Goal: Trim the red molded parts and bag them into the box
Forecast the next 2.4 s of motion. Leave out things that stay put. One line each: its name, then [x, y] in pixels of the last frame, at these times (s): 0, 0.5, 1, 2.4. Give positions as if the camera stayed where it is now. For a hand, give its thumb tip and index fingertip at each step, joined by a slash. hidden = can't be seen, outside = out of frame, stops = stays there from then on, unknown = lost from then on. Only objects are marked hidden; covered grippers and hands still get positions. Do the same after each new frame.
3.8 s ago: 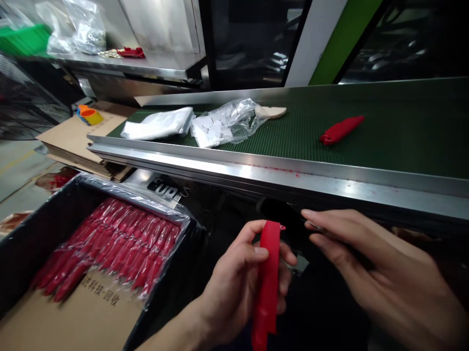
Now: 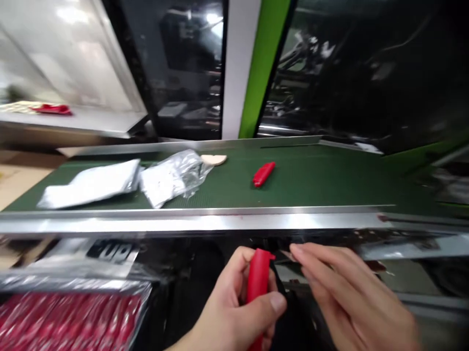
red molded plastic part: [257, 288] outside outside outside
cream-handled trimming knife: [295, 258] [297, 305] [304, 322] [285, 319]
left hand: [295, 290]/[269, 277] outside/[271, 334] outside/[274, 350] [254, 342]/outside
right hand: [320, 275]/[295, 252] [311, 324]/[285, 306] [316, 342]/[291, 325] [304, 332]/[286, 326]

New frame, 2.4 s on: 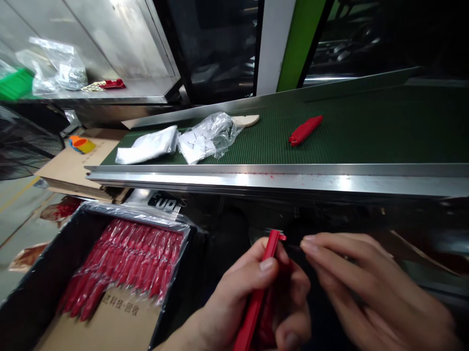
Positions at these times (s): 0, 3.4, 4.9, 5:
red molded plastic part: [260, 294] [273, 135] stops
red molded plastic part: [306, 131] [381, 166] [310, 233] [311, 236]
cream-handled trimming knife: [304, 250] [462, 263] [383, 261] [384, 261]
left hand: [268, 255]/[285, 264] [391, 176]/[417, 120] [260, 241]/[264, 234] [241, 230]/[247, 245]
right hand: [326, 265]/[304, 251] [408, 235]/[425, 202] [352, 239]/[346, 233] [351, 234]/[346, 227]

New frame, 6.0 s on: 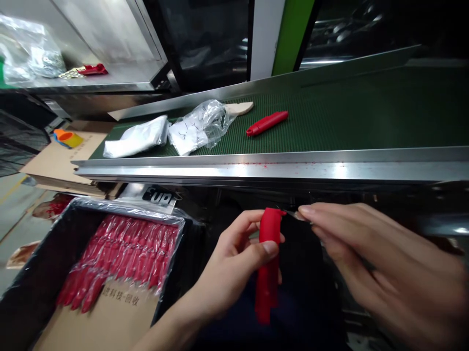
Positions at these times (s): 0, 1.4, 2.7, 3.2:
red molded plastic part: [268, 263] [255, 255] [268, 290] [256, 285]
cream-handled trimming knife: [302, 216] [301, 281] [329, 190] [296, 233]
left hand: [280, 243]/[279, 222] [255, 222]/[265, 209] [296, 297]/[287, 256] [275, 269]/[281, 241]
right hand: [330, 242]/[304, 218] [313, 305]/[276, 283] [344, 223]/[325, 197] [323, 256]/[294, 238]

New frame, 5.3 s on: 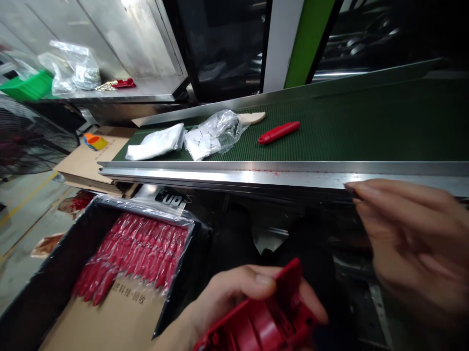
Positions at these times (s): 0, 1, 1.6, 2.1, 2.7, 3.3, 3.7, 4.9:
red molded plastic part: [260, 320] [238, 227] [236, 225] [221, 212] [192, 191] [185, 205] [189, 185] [187, 221]
cream-handled trimming knife: [352, 190] [289, 273] [291, 255] hidden hidden [353, 156] stops
left hand: [261, 276]/[316, 319] [227, 193]/[244, 183] [227, 191]/[243, 184] [212, 186]/[223, 179] [182, 184]/[208, 165] [199, 204]/[189, 186] [168, 206]/[170, 198] [196, 226]/[184, 203]
right hand: [357, 219]/[356, 190] [291, 293]/[257, 277] [293, 279]/[257, 261] unknown

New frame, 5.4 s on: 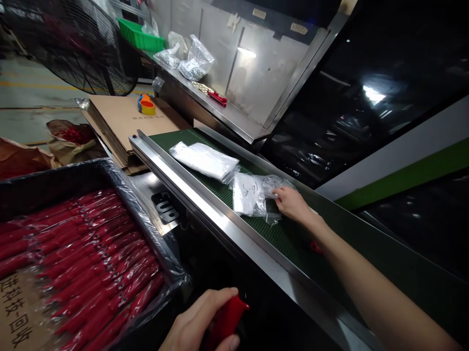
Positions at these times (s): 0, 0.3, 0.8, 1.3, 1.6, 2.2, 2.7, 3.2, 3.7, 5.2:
red molded plastic part: [226, 318] [229, 321] [234, 326] [226, 306] [241, 293] outside outside outside outside hidden
small clear plastic sleeve: hidden [279, 198] [281, 211] [295, 225] [277, 321] outside outside outside outside outside
right hand: [269, 199]/[271, 194] [283, 204]/[285, 203] [289, 220]/[289, 216] [315, 228]/[307, 225] [292, 308]/[276, 302] outside outside outside outside unknown

